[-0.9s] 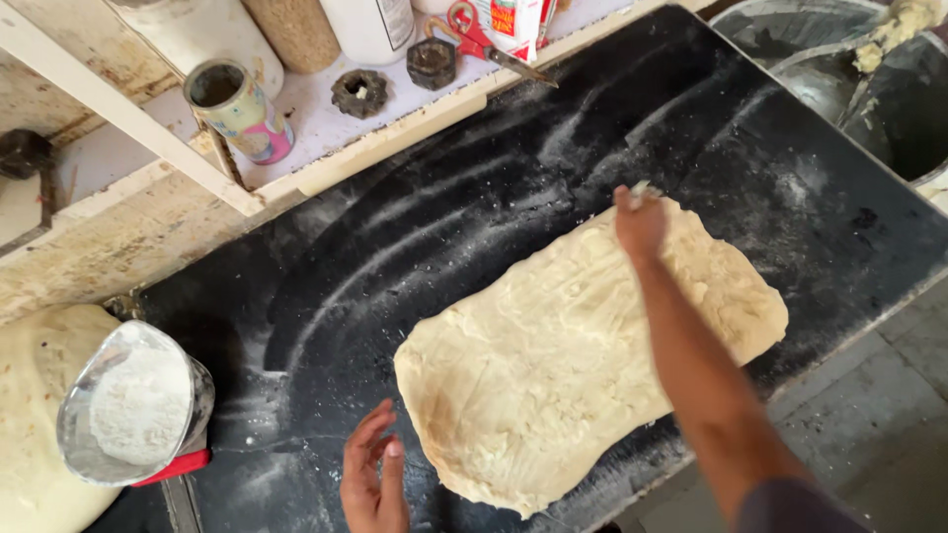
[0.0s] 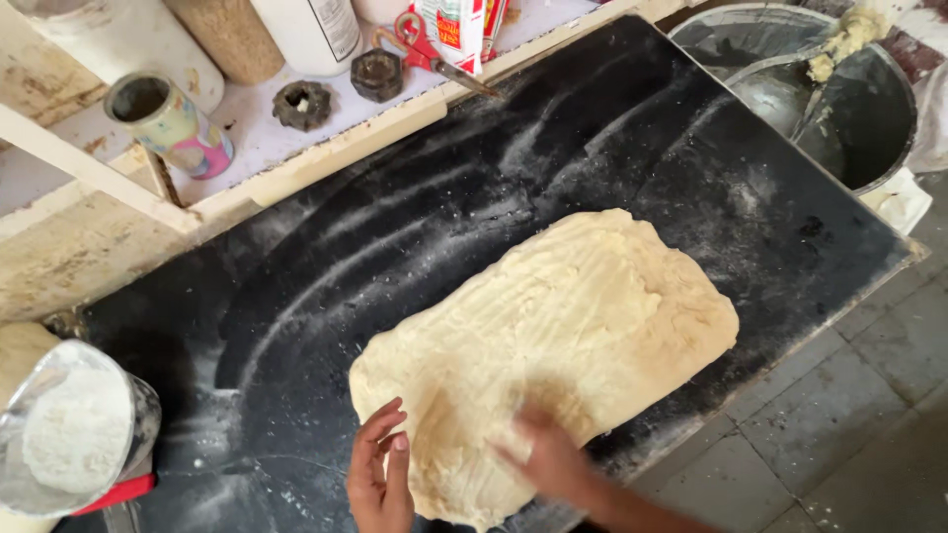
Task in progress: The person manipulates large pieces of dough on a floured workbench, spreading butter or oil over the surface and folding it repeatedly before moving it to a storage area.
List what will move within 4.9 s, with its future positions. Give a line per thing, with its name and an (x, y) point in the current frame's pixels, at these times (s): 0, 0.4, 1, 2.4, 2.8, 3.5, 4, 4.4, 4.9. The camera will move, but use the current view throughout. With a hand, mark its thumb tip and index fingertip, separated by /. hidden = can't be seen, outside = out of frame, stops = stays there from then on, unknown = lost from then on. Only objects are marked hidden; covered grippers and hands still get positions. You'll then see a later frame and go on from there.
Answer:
flattened buttered dough slab: (536, 360) (527, 364) (528, 369) (536, 373) (552, 366) (550, 354) (566, 364) (575, 361) (597, 365)
left hand: (400, 436)/(398, 415) (429, 460)/(427, 438) (452, 497)/(448, 477) (452, 485)/(449, 465) (572, 442)/(562, 424) (696, 403)/(673, 388) (726, 437)/(701, 426) (752, 446)/(725, 438) (742, 506)/(716, 496)
right hand: (495, 442)/(505, 413) (555, 406)/(570, 389) (639, 346)/(661, 347) (575, 426)/(573, 424) (662, 301)/(701, 300) (663, 299)/(645, 268) (646, 295)/(647, 269) (739, 317)/(726, 308) (801, 378)/(743, 353)

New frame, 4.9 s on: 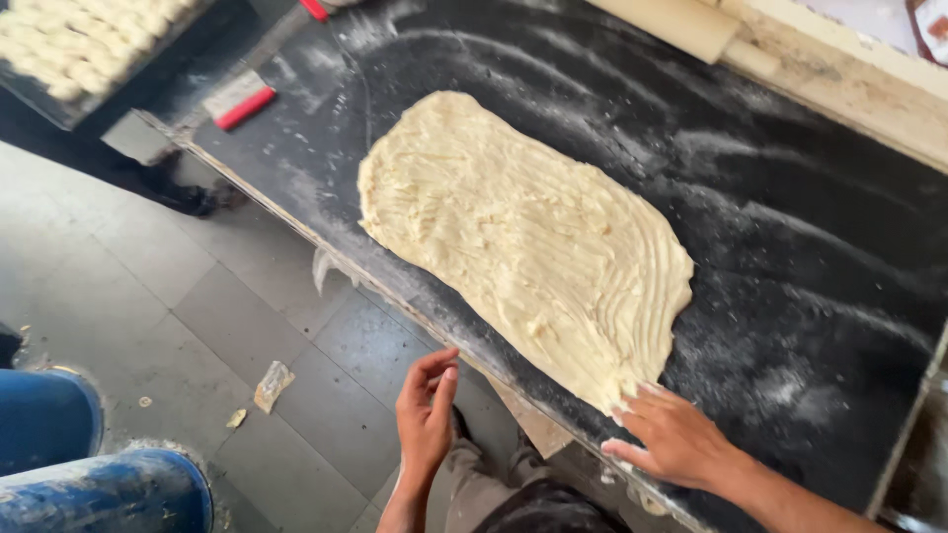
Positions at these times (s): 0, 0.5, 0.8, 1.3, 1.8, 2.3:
left hand: (450, 372)/(452, 355) (412, 410)/(402, 390) (417, 405)/(411, 386) (413, 396)/(407, 378) (438, 389)/(440, 374) (508, 375)/(510, 357)
right hand: (596, 441)/(600, 393) (574, 411)/(583, 398) (418, 278)/(422, 246) (425, 264)/(428, 241) (548, 377)/(582, 301) (619, 304)/(610, 301)

